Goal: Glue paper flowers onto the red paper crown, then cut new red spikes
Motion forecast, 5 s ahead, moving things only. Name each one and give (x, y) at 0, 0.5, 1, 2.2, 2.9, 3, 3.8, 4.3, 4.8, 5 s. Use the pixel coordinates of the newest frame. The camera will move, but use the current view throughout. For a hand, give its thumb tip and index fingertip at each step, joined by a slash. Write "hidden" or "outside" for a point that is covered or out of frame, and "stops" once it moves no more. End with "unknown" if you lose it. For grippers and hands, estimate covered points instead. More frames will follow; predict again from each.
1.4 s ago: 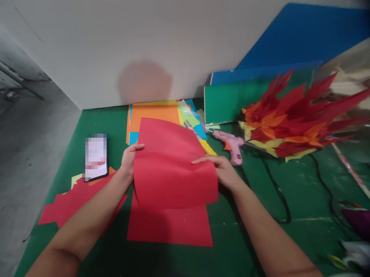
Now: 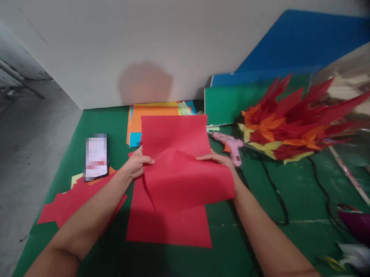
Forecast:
red paper sheet: (180, 163) (179, 166) (175, 160) (184, 170) (183, 157) (183, 159) (179, 157) (177, 157) (180, 161) (179, 162)
left hand: (158, 162)/(157, 141) (157, 159)/(156, 140) (139, 134)/(157, 135) (154, 147)/(170, 145) unknown
right hand: (203, 160)/(196, 159) (198, 166)/(193, 161) unknown

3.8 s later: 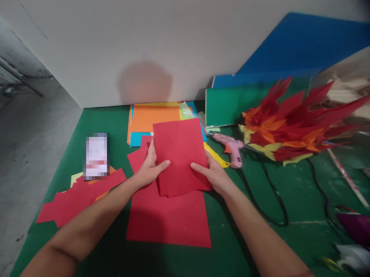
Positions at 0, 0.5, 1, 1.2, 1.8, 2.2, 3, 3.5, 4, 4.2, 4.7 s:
red paper sheet: (180, 157) (178, 157) (181, 161) (180, 163) (178, 168) (174, 174) (173, 177) stops
left hand: (171, 158)/(157, 133) (166, 153)/(166, 143) (167, 154)/(163, 142) (166, 154)/(163, 144) (159, 159)/(152, 149) (155, 166)/(154, 165) (155, 165)/(156, 166) (154, 166)/(155, 166) (153, 168)/(155, 166) stops
right hand: (190, 161)/(191, 147) (186, 163)/(192, 148) (189, 164)/(191, 148) (187, 164)/(191, 146) (182, 168)/(190, 148) (180, 175)/(189, 146) unknown

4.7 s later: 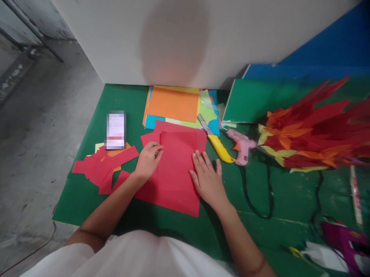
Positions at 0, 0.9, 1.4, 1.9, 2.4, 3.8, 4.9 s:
red paper sheet: (178, 160) (178, 160) (169, 154) (167, 154) (166, 154) (160, 156) (160, 156)
yellow utility knife: (214, 140) (214, 140) (214, 140) (214, 140) (214, 140) (217, 193) (231, 203)
left hand: (161, 150)/(164, 149) (161, 150)/(166, 149) (153, 144)/(157, 142) (150, 143)/(155, 140) (149, 144)/(155, 139) (167, 158)/(178, 151) (166, 158)/(177, 151)
right hand: (191, 169)/(192, 152) (191, 160)/(193, 155) (187, 154)/(186, 154) (185, 159)/(184, 153) (195, 171)/(193, 157) (221, 196)/(212, 185) (187, 169)/(183, 162)

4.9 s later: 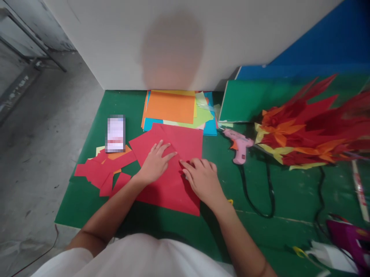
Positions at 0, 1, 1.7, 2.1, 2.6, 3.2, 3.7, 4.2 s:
yellow utility knife: (230, 202) (206, 186) (205, 175) (204, 168) (199, 159) (194, 150) (185, 139) (179, 133)
left hand: (165, 159)/(176, 152) (175, 166)/(176, 150) stops
right hand: (186, 169)/(182, 162) (202, 190)/(196, 179) (204, 181)/(197, 171) (200, 171)/(193, 164) (194, 163)/(188, 156) (187, 152)/(182, 147) (179, 142)/(175, 137) (176, 135)/(172, 129)

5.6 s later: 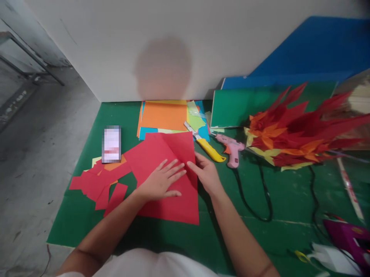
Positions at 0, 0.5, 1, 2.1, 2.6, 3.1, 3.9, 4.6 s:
red paper sheet: (155, 168) (155, 167) (157, 170) hidden hidden (147, 170) stops
red paper sheet: (177, 183) (221, 146) (288, 114) (167, 167) (164, 164) (171, 168) (173, 171) (178, 165)
left hand: (182, 196)/(186, 171) (183, 196)/(185, 172) (183, 190)/(184, 170) (150, 158)/(150, 152) (144, 150)/(141, 147) (151, 158)/(152, 153) (132, 142)/(156, 148) (165, 162)/(161, 152)
right hand: (188, 161)/(188, 149) (245, 154)/(249, 152) (296, 163)/(315, 158) (200, 159)/(192, 154) (193, 171)/(182, 167) (195, 172)/(191, 171) (198, 166)/(198, 155) (186, 168)/(189, 153)

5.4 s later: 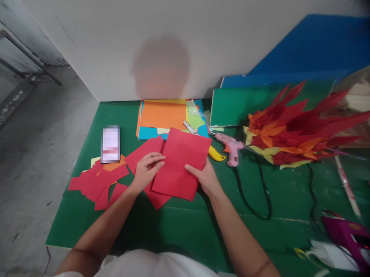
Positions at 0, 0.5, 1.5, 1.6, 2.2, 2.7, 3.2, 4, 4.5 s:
red paper sheet: (181, 164) (180, 166) (170, 160) (170, 159) (169, 160) (170, 159) (169, 161) (170, 161) (163, 153)
yellow utility knife: (211, 150) (211, 150) (211, 150) (211, 150) (211, 150) (211, 150) (211, 150) (211, 150) (201, 141)
left hand: (164, 162)/(165, 159) (163, 161)/(165, 158) (153, 156)/(157, 154) (153, 157)/(157, 154) (154, 157)/(158, 155) (154, 157)/(158, 154) (154, 158)/(160, 155) (153, 159)/(161, 157) (147, 157)/(158, 156)
right hand: (185, 164)/(192, 150) (185, 162)/(193, 149) (167, 182)/(160, 171) (167, 182)/(160, 171) (180, 170)/(175, 162) (169, 168)/(164, 157) (184, 152)/(180, 142) (190, 174)/(187, 158) (200, 153)/(201, 141)

